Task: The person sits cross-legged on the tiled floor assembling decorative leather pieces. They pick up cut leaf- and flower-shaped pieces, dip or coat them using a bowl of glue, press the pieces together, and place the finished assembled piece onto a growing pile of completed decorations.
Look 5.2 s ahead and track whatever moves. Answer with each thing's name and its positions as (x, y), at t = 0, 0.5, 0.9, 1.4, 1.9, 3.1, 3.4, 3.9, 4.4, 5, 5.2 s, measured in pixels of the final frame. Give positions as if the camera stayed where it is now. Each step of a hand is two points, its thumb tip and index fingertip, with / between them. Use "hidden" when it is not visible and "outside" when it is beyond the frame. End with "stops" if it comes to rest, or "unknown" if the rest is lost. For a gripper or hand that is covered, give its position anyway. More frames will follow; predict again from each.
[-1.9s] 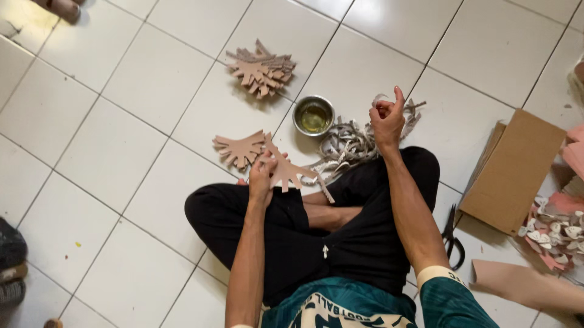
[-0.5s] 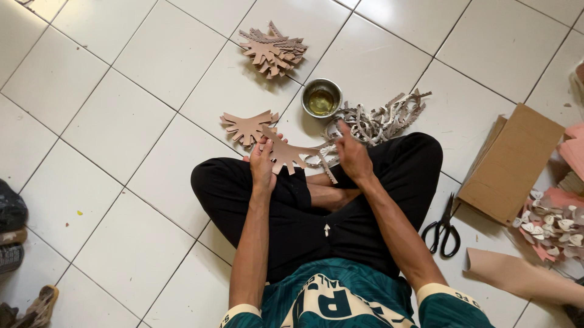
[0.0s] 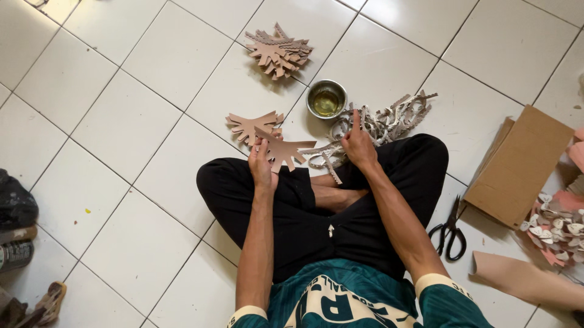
tan fan-shaped leather cutout: (284, 151) (286, 153) (287, 153) (287, 154) (289, 155) (321, 169) (326, 178) (331, 185) stops
thin grey decorative strip: (345, 126) (349, 115) (360, 109) (376, 124) (367, 113) (354, 147) (335, 154) (328, 163) stops
left hand: (265, 139)/(268, 131) (270, 140)/(273, 135) (272, 139)/(276, 133) (273, 141)/(277, 135) (274, 141)/(278, 135) (311, 149)/(308, 132) (319, 157)/(312, 138) (320, 159)/(318, 146) (321, 158)/(320, 150) stops
right hand: (342, 138)/(357, 105) (351, 116)/(374, 83) (364, 107)/(394, 90) (381, 118)/(411, 104) (380, 111)/(396, 82) (363, 154)/(377, 125) (346, 161)/(359, 132) (336, 168)/(350, 136) (335, 173)/(348, 137) stops

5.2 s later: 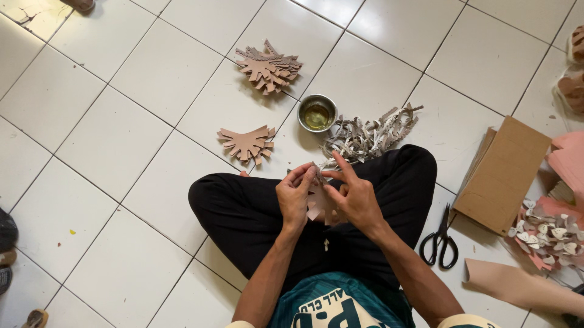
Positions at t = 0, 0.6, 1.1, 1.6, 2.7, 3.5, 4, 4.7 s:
tan fan-shaped leather cutout: (319, 200) (319, 194) (319, 194) (318, 194) (315, 185) (321, 181) (319, 176) (322, 174)
thin grey decorative strip: (321, 178) (320, 174) (320, 178) (319, 178) (315, 164) (322, 164) stops
left hand: (312, 171)/(312, 164) (311, 166)/(311, 159) (311, 163)/(309, 158) (308, 163)/(308, 158) (305, 162)/(305, 154) (317, 168)/(317, 159) (308, 166)/(306, 159) (315, 171)/(306, 162)
right hand: (326, 188)/(335, 150) (325, 183)/(333, 148) (325, 179)/(330, 150) (325, 181)/(330, 149) (324, 173)/(332, 141) (329, 170)/(340, 138) (353, 160)/(371, 133) (354, 158)/(372, 133)

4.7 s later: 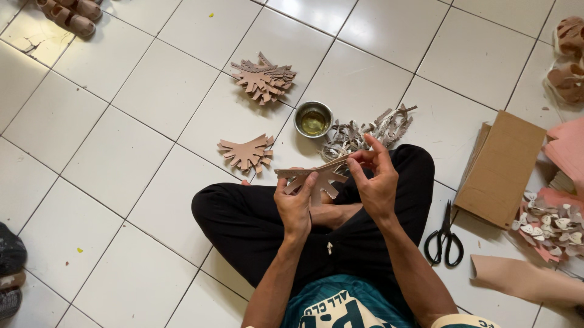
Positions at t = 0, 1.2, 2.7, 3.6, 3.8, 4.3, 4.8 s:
tan fan-shaped leather cutout: (320, 179) (325, 188) (337, 196) (335, 170) (330, 173) (330, 181) (327, 181)
thin grey decorative strip: (319, 168) (330, 169) (340, 171) (334, 162) (329, 163) stops
left hand: (313, 177)/(303, 168) (322, 180)/(320, 174) (335, 184)/(337, 166) (317, 177)/(313, 161) (313, 174)/(313, 168) (321, 172)/(321, 168) (318, 171)/(319, 168)
right hand: (350, 161)/(366, 136) (338, 175)/(367, 138) (348, 165)/(374, 136) (365, 153)/(378, 135) (353, 162)/(365, 138) (343, 167)/(356, 146) (338, 170)/(357, 147)

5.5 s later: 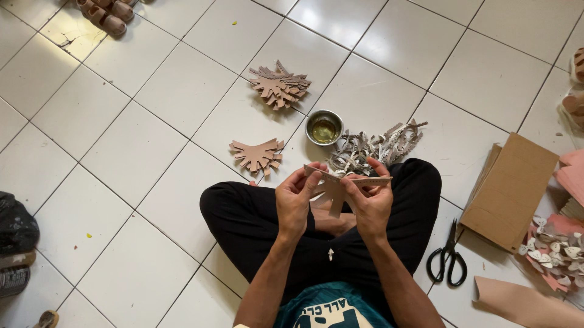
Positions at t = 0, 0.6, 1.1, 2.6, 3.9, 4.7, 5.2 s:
tan fan-shaped leather cutout: (335, 189) (333, 189) (334, 187) (337, 186) (332, 191) (340, 194) (340, 200)
thin grey decorative strip: (343, 179) (341, 179) (342, 178) (338, 173) (331, 180) (345, 176) (347, 180)
left hand: (316, 177)/(318, 165) (304, 168)/(312, 159) (311, 173)/(316, 167) (329, 179)/(327, 169) (325, 183)/(319, 172) (343, 176)/(343, 164) (344, 188)/(346, 174)
right hand: (346, 182)/(368, 160) (345, 182)/(367, 160) (344, 179)/(368, 158) (349, 176)/(371, 156) (366, 172)/(382, 158) (353, 180)/(372, 161) (351, 182)/(372, 161)

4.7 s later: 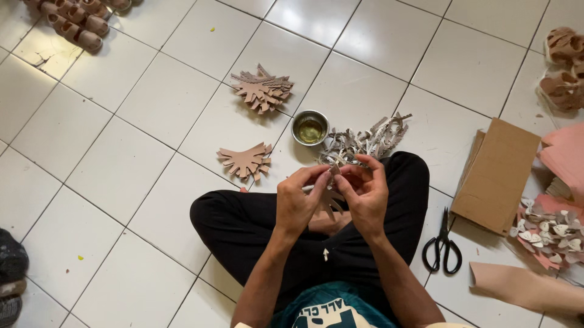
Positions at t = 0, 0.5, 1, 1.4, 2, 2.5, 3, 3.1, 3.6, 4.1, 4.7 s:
tan fan-shaped leather cutout: (329, 193) (330, 199) (332, 203) (336, 196) (327, 181) (323, 177) (252, 86) stops
thin grey decorative strip: (333, 174) (335, 178) (336, 178) (335, 184) (324, 172) (325, 169) (250, 80) stops
tan fan-shaped leather cutout: (244, 159) (244, 159) (244, 159) (244, 159) (244, 159) (244, 159) (244, 159) (239, 160) (240, 153) (244, 158) (282, 183)
left hand: (329, 175)/(328, 163) (332, 187)/(332, 173) (334, 186)/(333, 172) (340, 196)/(334, 174) (315, 190)/(306, 175) (311, 183)/(307, 172) (244, 145)/(218, 144) (246, 165)/(218, 160) (239, 155)/(235, 157) (242, 161)/(241, 157) (283, 187)/(285, 163)
right hand: (340, 178)/(357, 157) (339, 181)/(357, 158) (341, 180)/(361, 154) (348, 172)/(362, 150) (360, 162)/(368, 150) (342, 175)/(353, 155) (346, 175)/(349, 160) (336, 170)/(344, 155) (300, 147)/(309, 131) (310, 158)/(317, 142) (350, 166)/(321, 152)

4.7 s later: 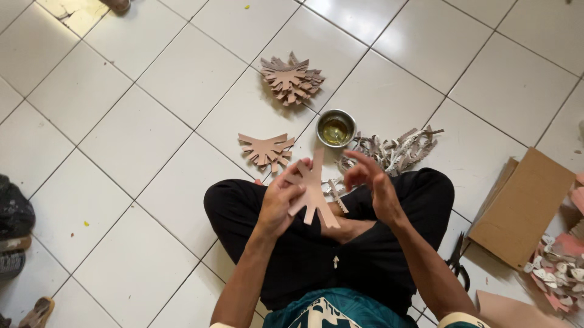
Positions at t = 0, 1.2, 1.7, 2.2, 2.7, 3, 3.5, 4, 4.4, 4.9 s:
tan fan-shaped leather cutout: (312, 188) (335, 220) (334, 220) (328, 194) (328, 187) (331, 192) (332, 192) (332, 192) (330, 177) (340, 181)
left hand: (303, 186)/(307, 160) (317, 211)/(327, 178) (316, 210)/(326, 176) (309, 186)/(310, 157) (320, 198)/(327, 196) (323, 204)/(330, 198) (323, 207)/(330, 200) (324, 206)/(330, 200) (325, 195)/(326, 191) (326, 205)/(331, 192)
right hand: (379, 176)/(347, 156) (383, 220)/(345, 185) (376, 229)/(342, 197) (342, 221)/(345, 194) (347, 203)/(348, 174) (347, 207)/(342, 185) (350, 204)/(344, 184) (353, 213)/(340, 199) (340, 221)/(343, 194) (349, 205)/(344, 183)

